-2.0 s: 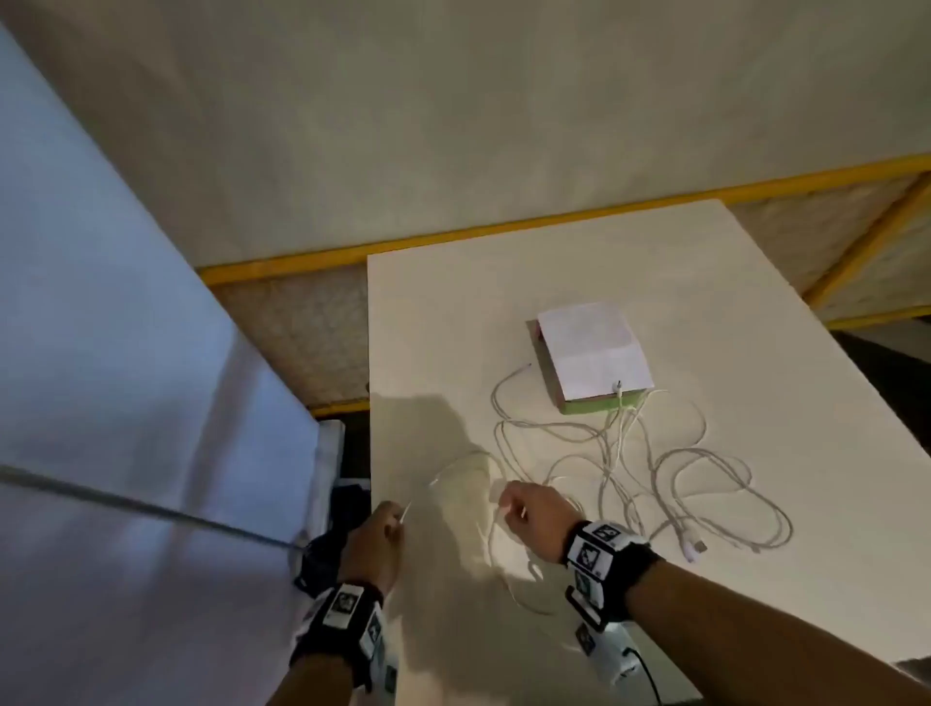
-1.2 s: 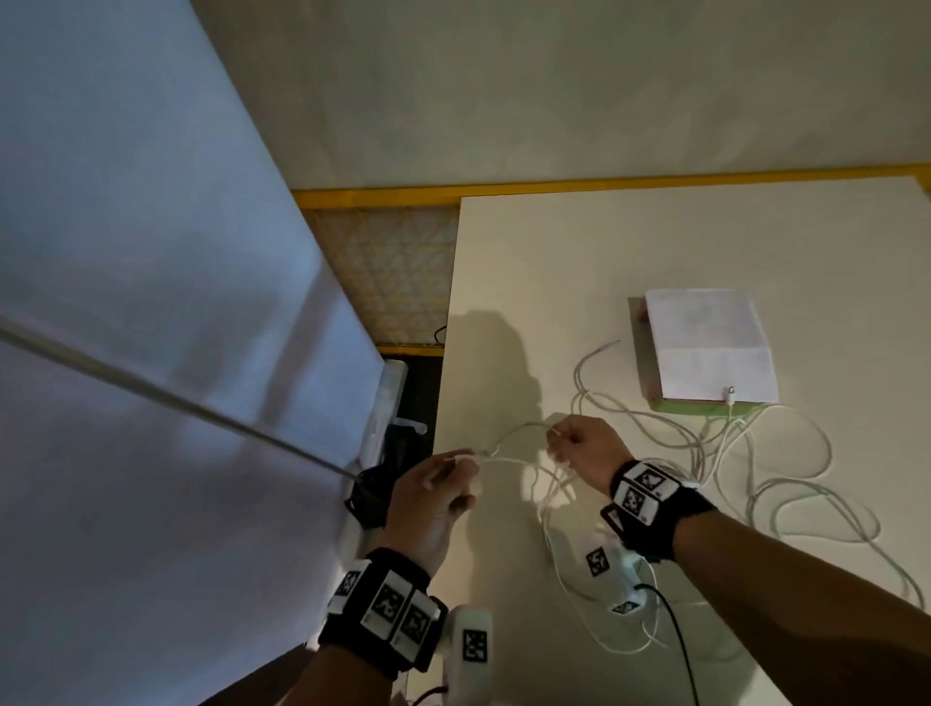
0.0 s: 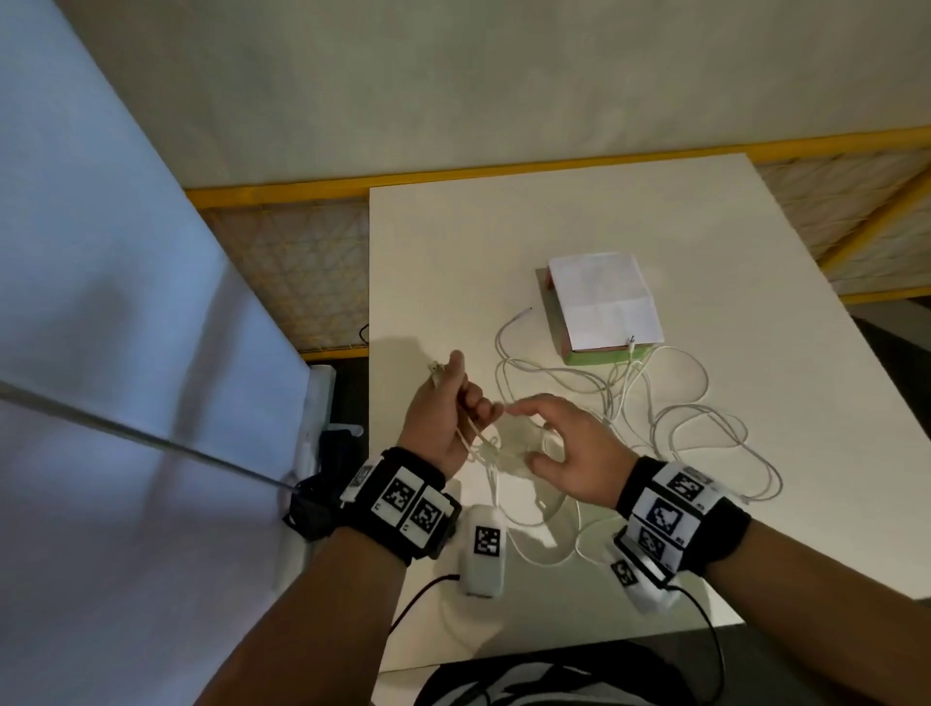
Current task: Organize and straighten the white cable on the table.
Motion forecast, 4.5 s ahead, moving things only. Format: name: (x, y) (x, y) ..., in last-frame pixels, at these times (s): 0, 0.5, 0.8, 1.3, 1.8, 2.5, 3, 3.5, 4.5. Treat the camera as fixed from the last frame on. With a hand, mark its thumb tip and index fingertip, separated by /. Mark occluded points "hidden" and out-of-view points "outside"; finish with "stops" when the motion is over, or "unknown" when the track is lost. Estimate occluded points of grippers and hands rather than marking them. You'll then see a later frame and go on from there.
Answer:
bunch of white cables: (608, 408) (612, 411) (607, 394) (622, 402) (542, 430) (553, 435) (605, 388) (611, 415) (573, 405)
left hand: (457, 352)/(462, 387) (324, 311)/(343, 346) (427, 365)/(411, 402) (438, 329)/(451, 357) (456, 340)/(453, 346) (522, 325)/(534, 370) (410, 228)/(436, 260) (471, 266)/(486, 288) (550, 294)/(566, 315)
right hand: (518, 457)/(504, 406) (529, 464)/(557, 483) (552, 407)/(593, 441) (529, 430)/(548, 447) (569, 356)/(572, 366) (529, 375)/(523, 359) (605, 361)/(622, 389) (620, 322)/(638, 351) (591, 380)/(581, 356)

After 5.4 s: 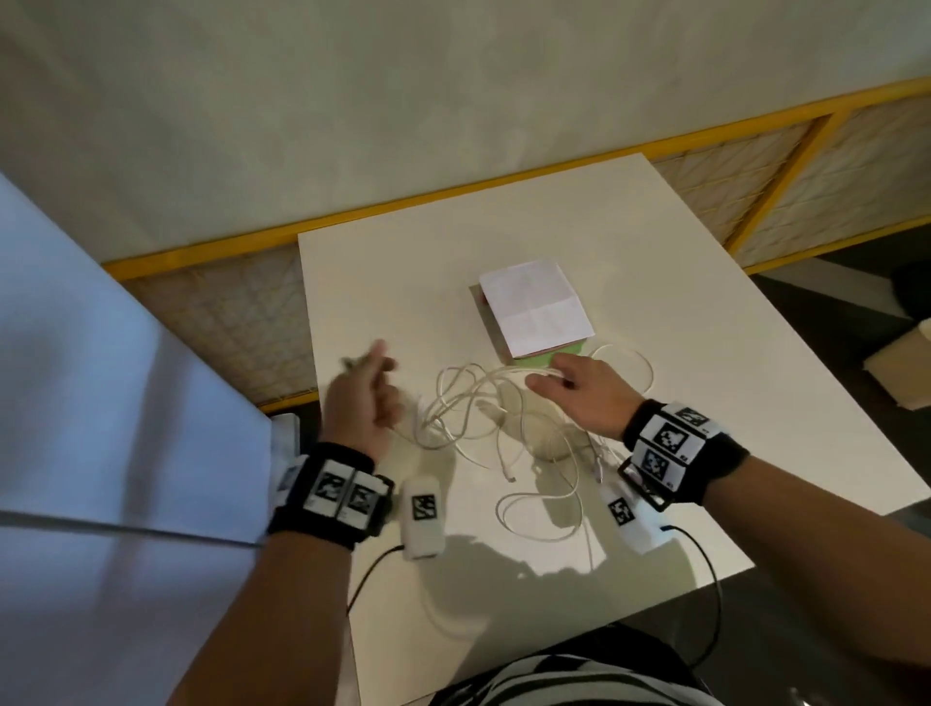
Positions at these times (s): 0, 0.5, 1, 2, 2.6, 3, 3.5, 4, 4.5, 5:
bunch of white cables: (487, 405) (562, 424) (595, 420) (563, 419) (568, 412) (542, 401) (531, 431) (529, 418) (524, 436) (527, 411)
right hand: (529, 376)/(561, 394) (772, 404)/(799, 429) (766, 426)/(772, 395) (530, 498)/(532, 487) (444, 440)/(446, 439) (519, 421)/(525, 430) (507, 379)/(502, 401) (549, 430)/(565, 443) (502, 386)/(498, 391) (558, 408)/(577, 433)

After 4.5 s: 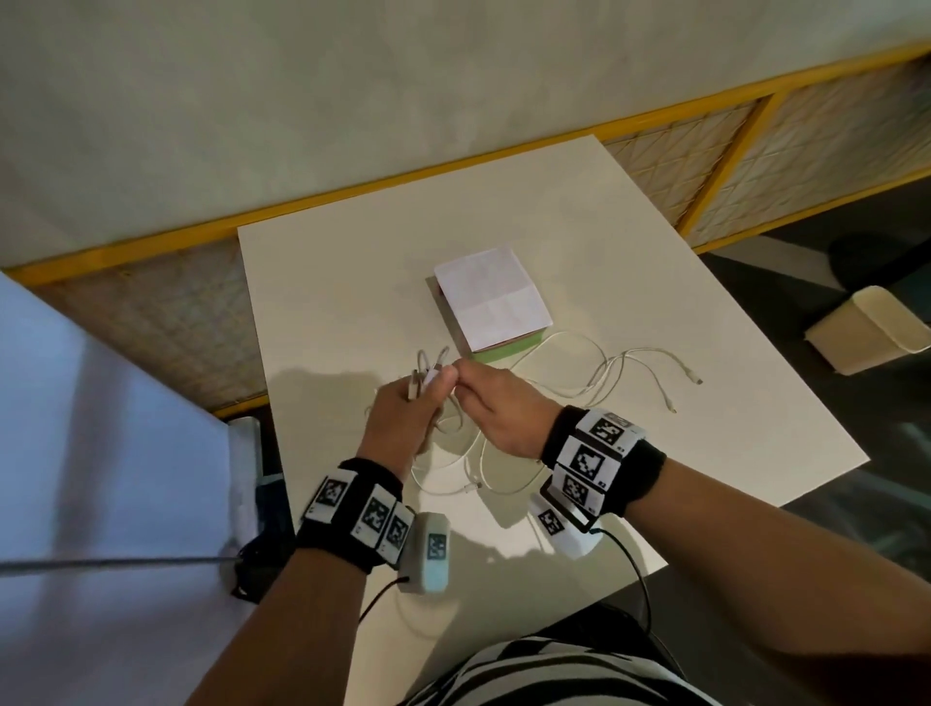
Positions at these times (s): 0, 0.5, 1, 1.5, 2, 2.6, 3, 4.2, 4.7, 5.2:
bunch of white cables: (480, 437) (483, 410) (491, 413) (489, 431) (487, 431) (478, 433) (485, 435) (510, 419) (495, 395) (477, 402)
left hand: (456, 367)/(448, 403) (339, 327)/(351, 338) (322, 379)/(337, 385) (150, 448)/(190, 449) (188, 449)/(195, 485) (218, 408)/(231, 438) (188, 394)/(203, 427) (493, 340)/(485, 359) (407, 302)/(402, 317) (388, 301)/(386, 322)
right hand: (455, 386)/(452, 390) (516, 403)/(536, 427) (586, 413)/(614, 434) (714, 435)/(719, 420) (672, 415)/(667, 386) (545, 418)/(549, 414) (591, 422)/(601, 419) (514, 335)/(515, 324) (546, 433)/(556, 421) (490, 407)/(503, 406)

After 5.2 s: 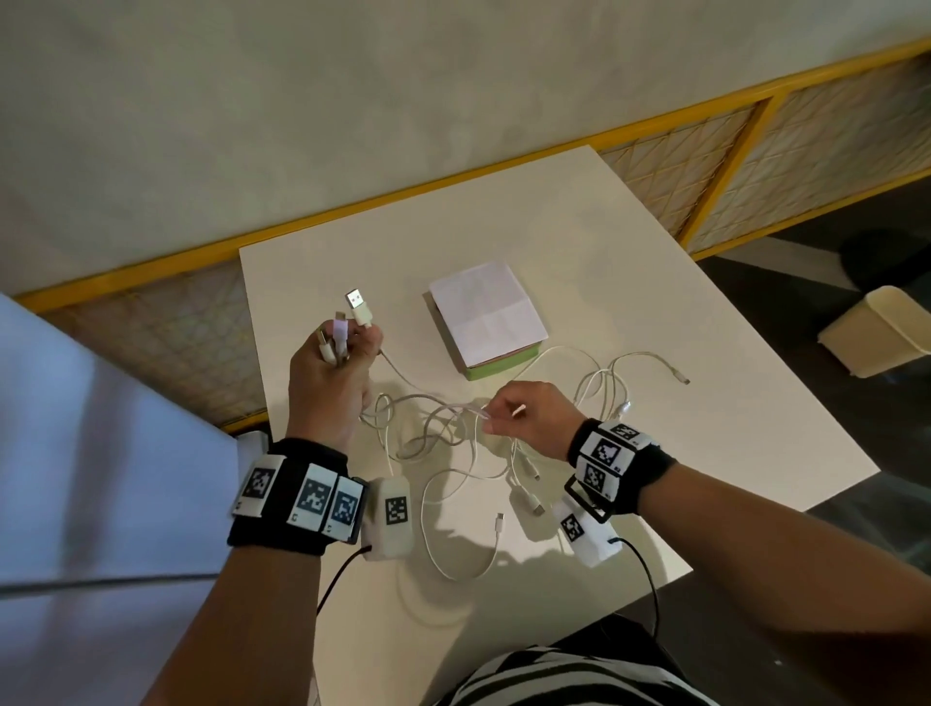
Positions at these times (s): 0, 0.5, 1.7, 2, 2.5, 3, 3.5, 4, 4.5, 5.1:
bunch of white cables: (465, 422) (477, 417) (456, 421) (459, 424) (468, 436) (466, 450) (455, 435) (446, 483) (449, 451) (447, 421)
left hand: (374, 325)/(369, 347) (304, 319)/(305, 334) (315, 350)/(314, 366) (325, 376)/(316, 382) (348, 416)/(360, 398) (410, 356)/(419, 377) (385, 353)/(399, 378) (358, 357)/(341, 401) (109, 432)/(97, 473) (229, 432)/(235, 452)
right hand: (481, 425)/(493, 425) (513, 507)/(517, 493) (520, 427)/(490, 419) (517, 427)/(521, 425) (536, 421)/(539, 430) (455, 399)/(454, 398) (439, 447)/(446, 398) (395, 469)/(408, 465) (495, 451)/(523, 457) (527, 414)/(556, 437)

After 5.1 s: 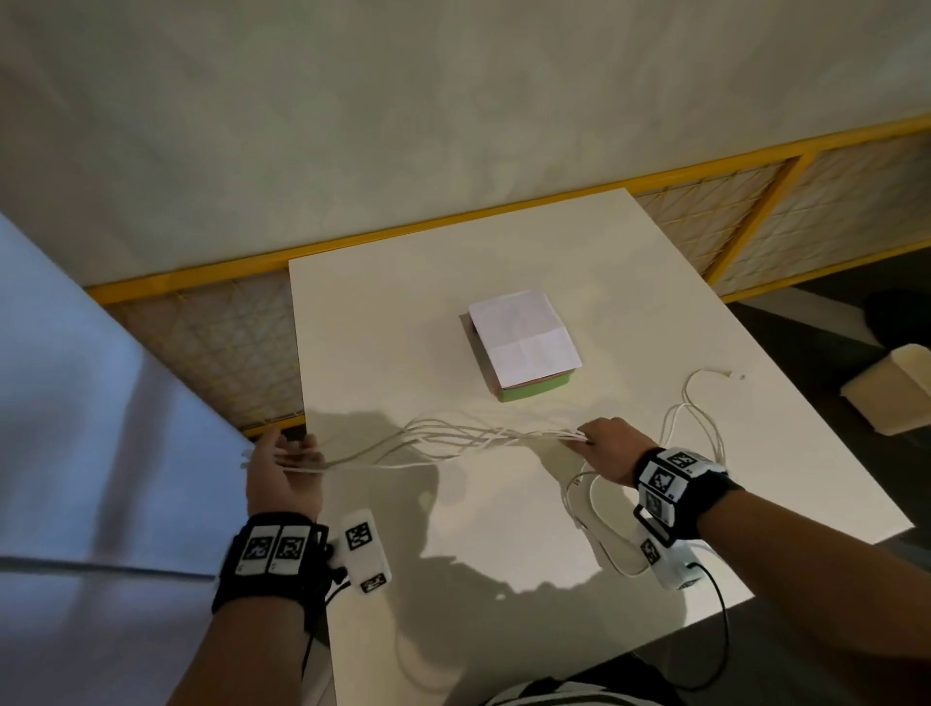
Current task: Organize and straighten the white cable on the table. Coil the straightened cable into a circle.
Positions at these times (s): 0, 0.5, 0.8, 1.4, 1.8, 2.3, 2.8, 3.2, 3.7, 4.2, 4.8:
bunch of white cables: (487, 437) (505, 436) (521, 420) (526, 416) (497, 452) (485, 442) (460, 416) (471, 420) (491, 427) (483, 446) (443, 433)
left hand: (280, 429)/(286, 448) (340, 440)/(315, 467) (511, 425)/(522, 465) (519, 390)/(547, 397) (438, 366)/(446, 388) (389, 376)/(397, 393) (381, 374)/(381, 393) (317, 384)/(303, 400) (308, 397)/(290, 407) (335, 405)/(319, 413) (339, 402)/(320, 407)
right hand: (563, 437)/(592, 461) (570, 428)/(590, 449) (550, 419)/(563, 433) (526, 429)/(525, 436) (555, 454)/(561, 470) (629, 458)/(613, 438) (459, 436)/(493, 446) (565, 431)/(590, 449) (639, 445)/(662, 458) (619, 484)/(610, 418) (450, 448)/(478, 465)

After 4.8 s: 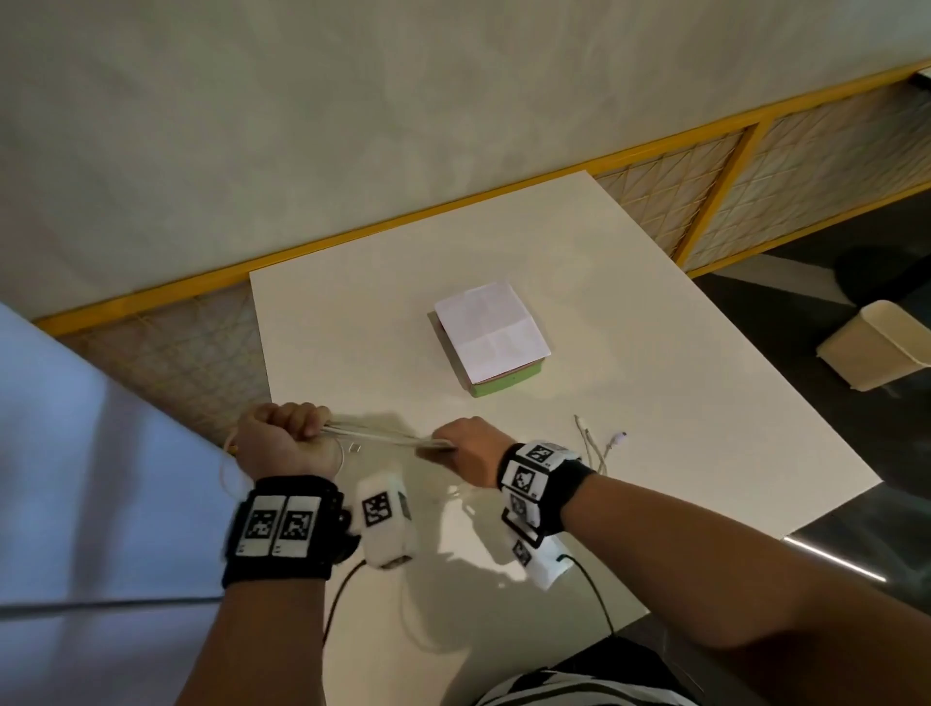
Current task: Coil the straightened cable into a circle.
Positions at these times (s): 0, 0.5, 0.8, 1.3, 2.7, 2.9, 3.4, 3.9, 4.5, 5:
bunch of white cables: (407, 438) (440, 437) (454, 439) (467, 455) (451, 419) (464, 424) (472, 441) (469, 444) (545, 421) (530, 422)
left hand: (295, 418)/(274, 425) (241, 422)/(217, 434) (257, 426)/(242, 442) (282, 427)/(268, 438) (359, 401)/(343, 411) (322, 398)/(320, 416) (387, 402)/(381, 428) (347, 406)/(335, 430) (347, 415)/(343, 441) (355, 410)/(353, 447)
right hand: (417, 452)/(447, 466) (590, 433)/(610, 456) (624, 424)/(644, 452) (629, 462)/(635, 457) (479, 418)/(504, 428) (533, 414)/(560, 425) (495, 454)/(482, 366) (487, 443)/(512, 451) (474, 494)/(438, 396) (413, 484)/(406, 411)

